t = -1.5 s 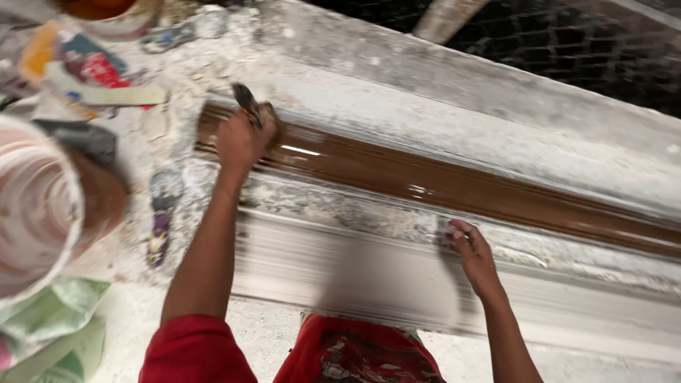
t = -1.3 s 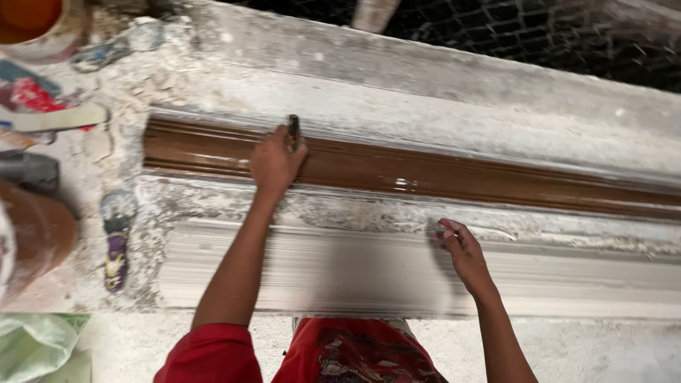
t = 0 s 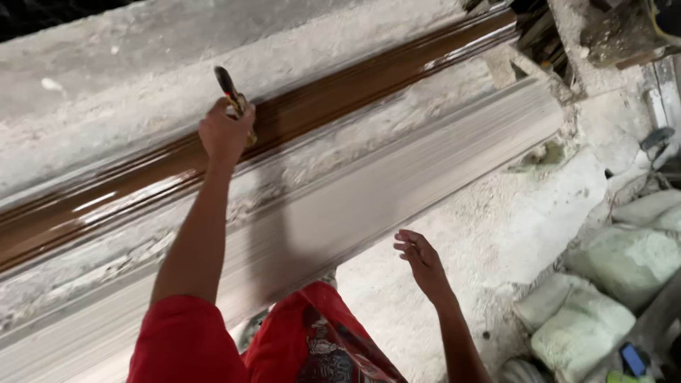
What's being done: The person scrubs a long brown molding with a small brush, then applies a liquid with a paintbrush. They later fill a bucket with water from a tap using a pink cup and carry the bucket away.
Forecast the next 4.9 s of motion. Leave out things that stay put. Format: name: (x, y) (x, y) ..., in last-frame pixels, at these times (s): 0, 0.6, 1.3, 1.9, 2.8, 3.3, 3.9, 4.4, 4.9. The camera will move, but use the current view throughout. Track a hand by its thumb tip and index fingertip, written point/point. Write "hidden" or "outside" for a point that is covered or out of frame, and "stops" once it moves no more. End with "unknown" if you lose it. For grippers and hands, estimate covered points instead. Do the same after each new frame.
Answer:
small dark-handled paintbrush: (235, 102) (382, 45) (515, 10) (448, 46) (176, 155) outside outside outside outside
left hand: (255, 110)/(238, 112) (399, 53)/(382, 56) (529, 8)/outside (460, 48)/(442, 43) (182, 161)/(161, 157) (11, 245)/outside outside outside outside
right hand: (409, 250)/(403, 236) (505, 144)/(492, 140) (546, 99)/(528, 101) (506, 94)/(491, 95) (322, 176)/(316, 171) (156, 240)/(155, 230) outside outside outside

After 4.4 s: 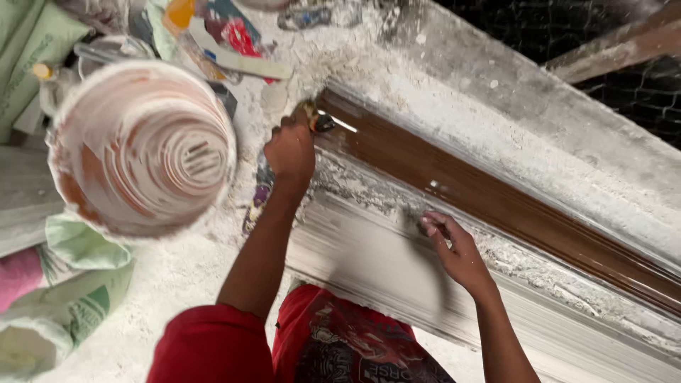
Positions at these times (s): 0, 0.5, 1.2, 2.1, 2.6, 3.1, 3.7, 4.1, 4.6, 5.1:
small dark-handled paintbrush: (316, 118) (277, 42) outside hidden hidden hidden hidden hidden hidden hidden
plaster-streaked orange bucket: (145, 150) (145, 150) (145, 150) (251, 168) outside outside outside outside outside outside
left hand: (306, 120)/(298, 112) outside outside (113, 156)/(121, 164) outside outside outside outside outside outside
right hand: (431, 231)/(427, 215) (423, 214)/(423, 198) (402, 212)/(401, 199) (348, 201)/(341, 203) outside outside outside outside outside outside

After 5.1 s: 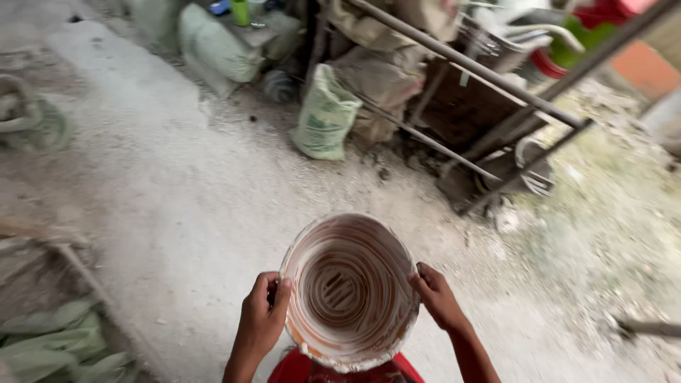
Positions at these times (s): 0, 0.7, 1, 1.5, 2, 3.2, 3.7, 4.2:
plaster-streaked orange bucket: (349, 292) (200, 105) (131, 49) outside outside outside outside outside
left hand: (288, 277)/(285, 281) (134, 114)/(138, 125) (67, 56)/(72, 66) outside outside outside outside outside
right hand: (409, 271)/(412, 281) (238, 74)/(244, 85) (160, 14)/(163, 25) outside outside outside outside outside

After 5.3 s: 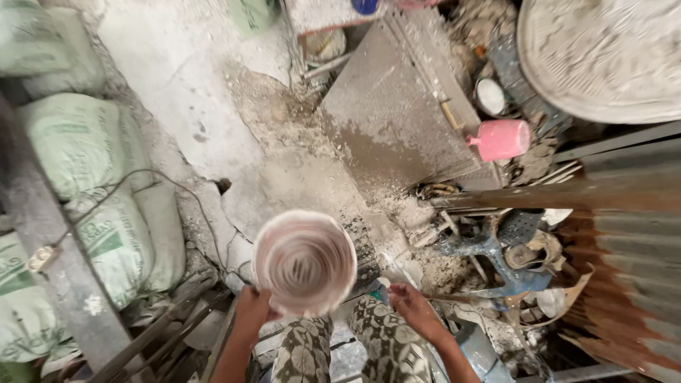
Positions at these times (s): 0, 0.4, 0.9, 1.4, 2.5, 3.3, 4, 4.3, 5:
plaster-streaked orange bucket: (304, 263) (315, 198) (337, 190) (367, 206) stops
pink plastic dipper cup: (502, 139) (502, 139) (502, 139) (502, 139) (429, 222) (426, 224) stops
left hand: (270, 288)/(265, 289) (315, 216)/(308, 219) (328, 198)/(314, 197) (482, 143)/(494, 136) (411, 228)/(405, 227) (408, 229)/(401, 233) stops
right hand: (390, 294)/(391, 286) (383, 249)/(387, 244) (379, 228)/(380, 220) (427, 249)/(427, 239) (439, 225)/(443, 222) (450, 231)/(448, 218) stops

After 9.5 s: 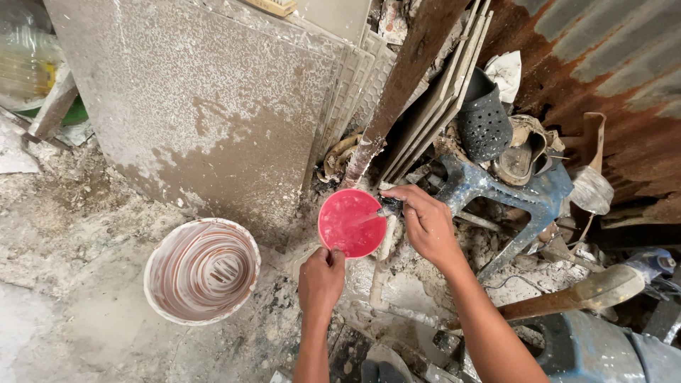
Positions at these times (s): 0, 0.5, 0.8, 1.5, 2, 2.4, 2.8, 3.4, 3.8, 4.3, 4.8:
pink plastic dipper cup: (352, 223) (354, 222) (355, 221) (353, 221) (355, 221) (356, 220) (359, 219) (359, 220) (322, 228) (215, 267) (207, 276)
black tap handle: (393, 202) (392, 202) (392, 200) (392, 200) (394, 200) (396, 200) (399, 203) (417, 227) (414, 218) stops
left hand: (338, 250)/(338, 267) (340, 250)/(341, 266) (340, 248)/(340, 266) (338, 249)/(341, 267) (340, 248)/(340, 267) (343, 248)/(342, 267) (347, 247)/(346, 264) (346, 248)/(344, 265) (308, 257)/(307, 275) (218, 297)/(226, 311) (218, 295)/(217, 311)
right hand: (412, 206)/(388, 191) (412, 207)/(387, 192) (411, 205)/(387, 191) (411, 206)/(387, 192) (413, 205)/(389, 192) (417, 203)/(392, 191) (417, 203)/(393, 197) (427, 218)/(415, 231) (427, 232)/(415, 243) (283, 275)/(276, 269) (258, 278)/(253, 277)

